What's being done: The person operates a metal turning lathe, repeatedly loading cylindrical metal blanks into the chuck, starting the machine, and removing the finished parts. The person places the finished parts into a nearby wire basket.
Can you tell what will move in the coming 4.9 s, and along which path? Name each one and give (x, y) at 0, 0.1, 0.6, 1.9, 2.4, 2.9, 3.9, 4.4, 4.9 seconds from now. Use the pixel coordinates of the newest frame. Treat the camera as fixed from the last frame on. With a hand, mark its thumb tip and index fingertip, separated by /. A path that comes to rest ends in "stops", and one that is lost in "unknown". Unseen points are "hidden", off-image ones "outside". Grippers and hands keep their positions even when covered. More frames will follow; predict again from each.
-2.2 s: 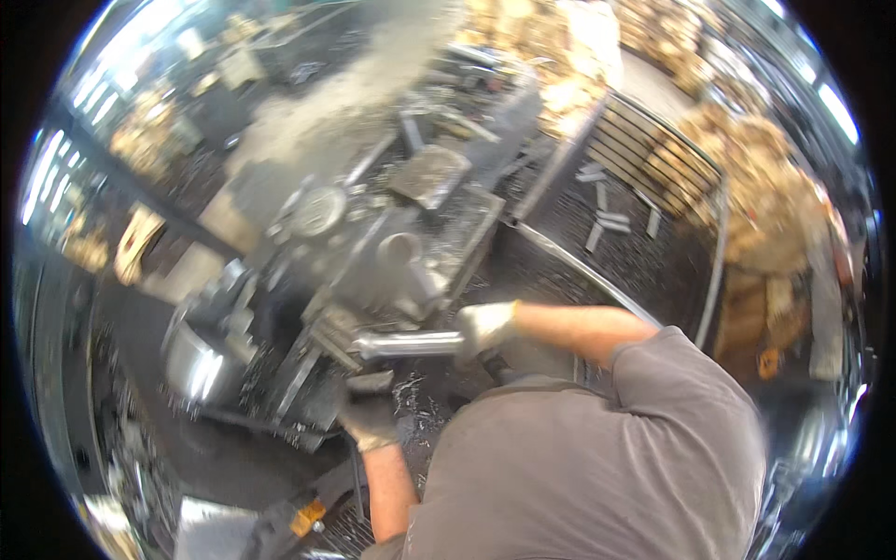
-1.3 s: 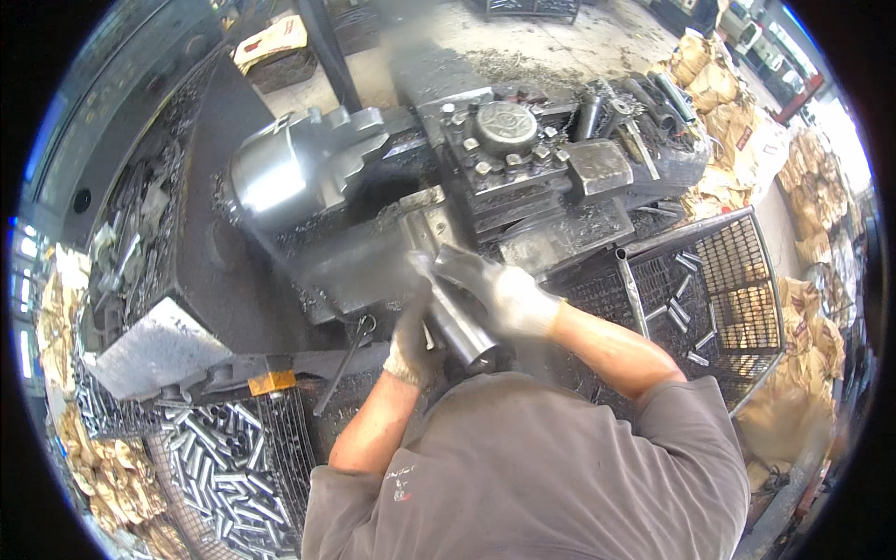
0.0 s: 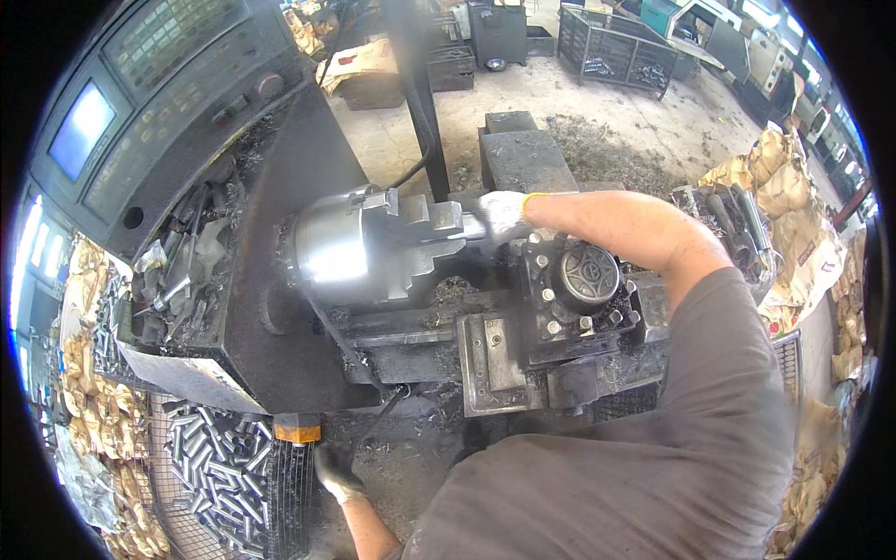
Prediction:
shiny steel tube: hidden hidden hidden hidden hidden hidden (235, 500) outside outside
shiny steel tube: hidden hidden hidden hidden hidden hidden hidden (263, 489) outside
left hand: (318, 448)/(329, 445) (296, 452)/(312, 452) (298, 443)/(307, 439) outside/(415, 559) outside outside (269, 539)/(287, 526) outside outside
right hand: (486, 254)/(480, 229) (489, 254)/(486, 232) (494, 221)/(489, 191) (440, 488)/(431, 481) outside outside (243, 496)/(243, 493) (254, 487)/(257, 483) outside

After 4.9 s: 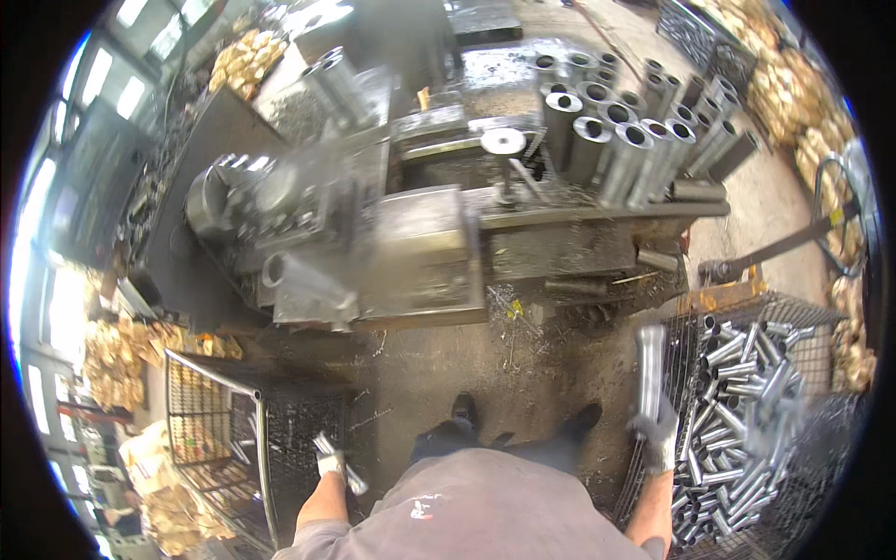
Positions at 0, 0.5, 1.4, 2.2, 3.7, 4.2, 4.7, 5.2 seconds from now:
shiny steel tube: (308, 284) (308, 284) (308, 284) (308, 284) (308, 284) (341, 282) (302, 282) (302, 282)
shiny steel tube: (340, 463) (236, 302) (262, 267) stops
shiny steel tube: (650, 378) (334, 69) (326, 108) (322, 102) stops
shiny steel tube: hidden (261, 174) (261, 174) (289, 168) (322, 333) (258, 331) (240, 322) (165, 261)
split metal clamping sleeve: hidden hidden hidden hidden (275, 302) (252, 345) (246, 321) (185, 283)
left hand: (350, 452)/(332, 446) (264, 305)/(244, 286) (230, 251)/(210, 226) (224, 193)/(207, 178) (273, 329)/(285, 308) (246, 315)/(260, 303) (225, 302)/(251, 295) (186, 286)/(208, 255)
right hand: (639, 418)/(640, 397) (343, 38)/(351, 5) (312, 87)/(320, 74) (331, 178)/(340, 161) (334, 357)/(333, 321) (346, 303)/(368, 276) (289, 306)/(301, 295) (198, 292)/(191, 238)

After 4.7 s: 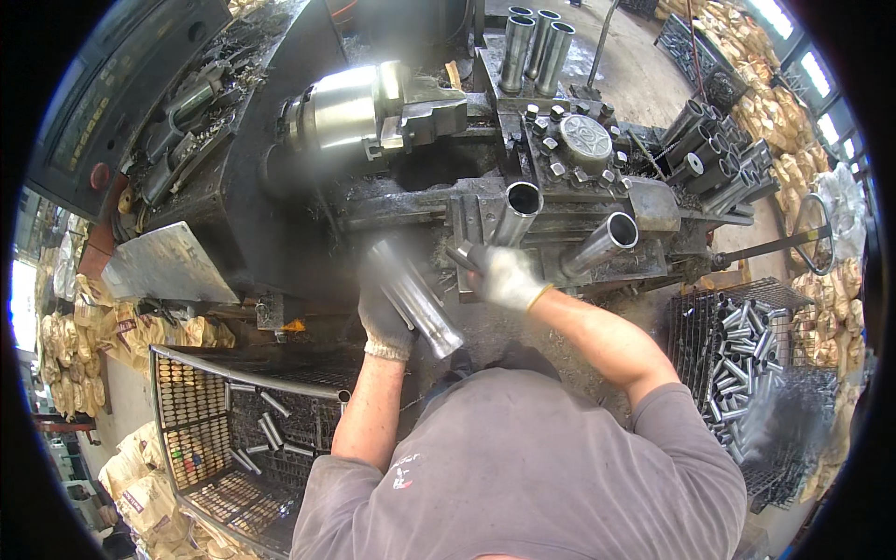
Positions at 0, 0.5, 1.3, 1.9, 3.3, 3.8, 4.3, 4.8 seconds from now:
shiny steel tube: (601, 245) (601, 245) (601, 245) (601, 245) (601, 254) (435, 526) outside outside
shiny steel tube: (414, 298) (438, 169) (479, 100) (464, 103) (486, 113) hidden hidden hidden
split metal clamping sleeve: (398, 297) (429, 228) hidden hidden hidden hidden hidden hidden
left hand: (353, 270)/(407, 259) (374, 235)/(385, 191) (330, 334)/(332, 328) (269, 347)/(284, 353) (442, 430)/(439, 427) (486, 529)/(486, 525) (610, 529)/(602, 520) (655, 554)/(662, 544)
right hand: (469, 274)/(479, 262) (478, 245)/(446, 152) (492, 129)/(477, 118) (472, 135)/(477, 128) (593, 270)/(594, 220) (448, 502)/(436, 485) outside outside

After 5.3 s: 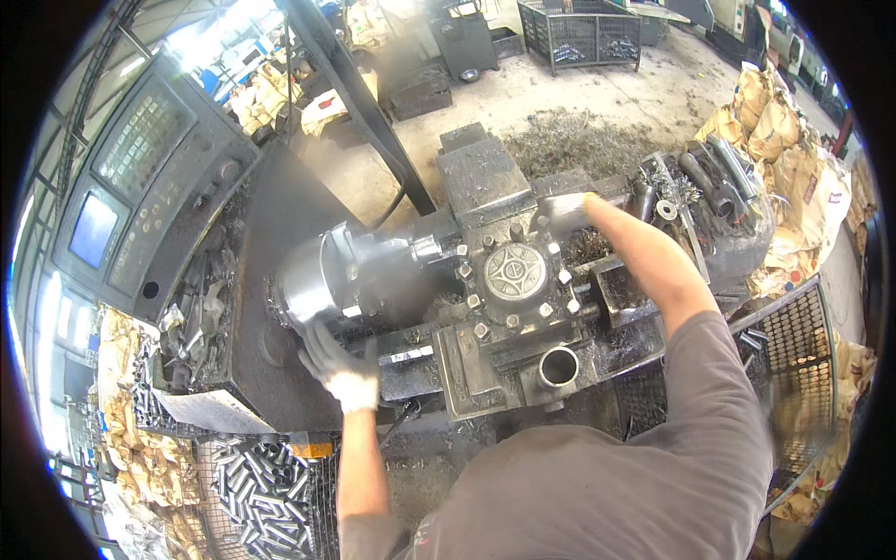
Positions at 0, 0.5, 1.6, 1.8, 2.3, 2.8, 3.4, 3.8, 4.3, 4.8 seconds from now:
shiny steel tube: (426, 249) (426, 249) (417, 257) (415, 258) (453, 217) (379, 342) (509, 425) (633, 377) (646, 363) (711, 431)
split metal clamping sleeve: hidden hidden hidden hidden hidden (371, 330) (455, 428) (444, 429) (474, 428) (453, 437)
left hand: (360, 348)/(315, 333) (333, 293)/(305, 246) (333, 291)/(305, 265) (335, 293)/(306, 265) (331, 296)/(304, 267) (395, 350)/(349, 298) (428, 400)/(454, 395) (415, 399)/(450, 401) (464, 400)/(487, 393) (444, 413)/(464, 403)
right hand: (535, 229)/(525, 222) (436, 239)/(436, 224) (450, 268)/(435, 260) (448, 273)/(440, 257) (484, 232)/(479, 206) (432, 333)/(407, 244) (515, 452)/(517, 418) (613, 363)/(634, 339) (633, 346)/(652, 319) (715, 392)/(719, 389)

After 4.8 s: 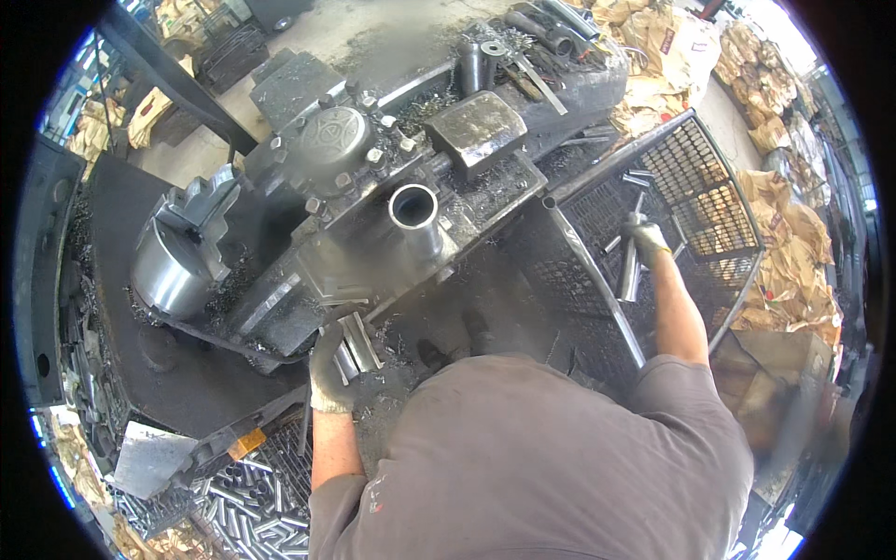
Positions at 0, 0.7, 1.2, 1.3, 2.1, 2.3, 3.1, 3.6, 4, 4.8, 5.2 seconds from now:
shiny steel tube: (419, 224) (374, 342) (294, 324) (297, 295) (267, 170) (259, 170) (236, 176) (236, 176) (236, 176) (236, 176) hidden
split metal clamping sleeve: (354, 346) (358, 354) (300, 283) (279, 272) hidden hidden hidden hidden hidden hidden hidden
left hand: (331, 322)/(351, 305) (319, 315)/(362, 309) (258, 321)/(283, 294) (249, 308)/(273, 270) (290, 433)/(294, 427) (266, 465)/(276, 457) (193, 432)/(172, 432) (78, 238)/(51, 242) (99, 285)/(69, 288) (151, 313)/(110, 311) (449, 557)/outside
right hand: (620, 225)/(623, 223) (390, 323)/(359, 295) (316, 304)/(334, 279) (299, 316)/(314, 287) (303, 171)/(287, 160) (297, 170)/(299, 152) (350, 216)/(339, 207) (442, 249)/(438, 235) (380, 274)/(360, 260) (409, 26)/(390, 17) (426, 454)/(414, 454)

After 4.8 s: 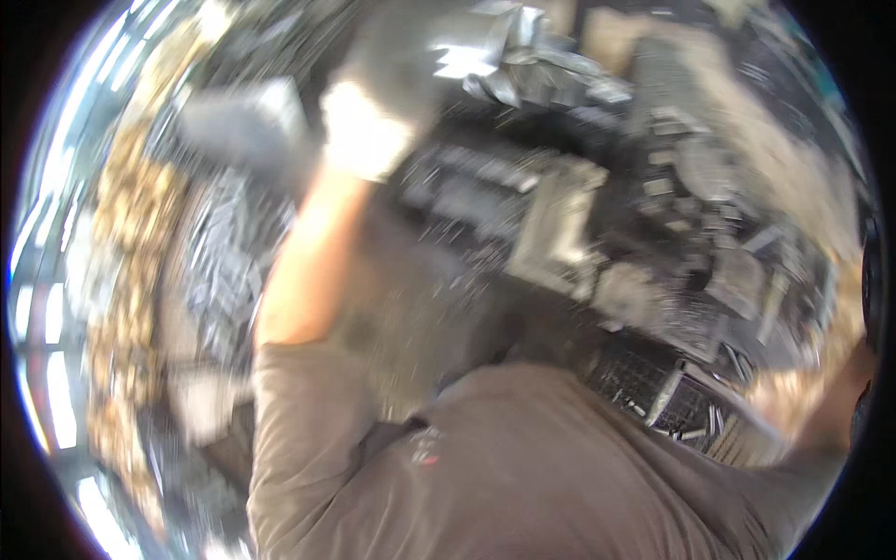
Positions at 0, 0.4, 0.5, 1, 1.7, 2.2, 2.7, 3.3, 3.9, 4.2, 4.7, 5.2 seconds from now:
left hand: (434, 62)/(397, 12) (324, 462)/(301, 459) (339, 495)/(318, 495) outside outside outside outside outside outside outside outside outside
right hand: (819, 229)/(818, 209) (434, 398)/(425, 386) (415, 416)/(407, 406) (364, 500)/(357, 498) outside outside outside outside outside outside outside (332, 555)/(324, 554)

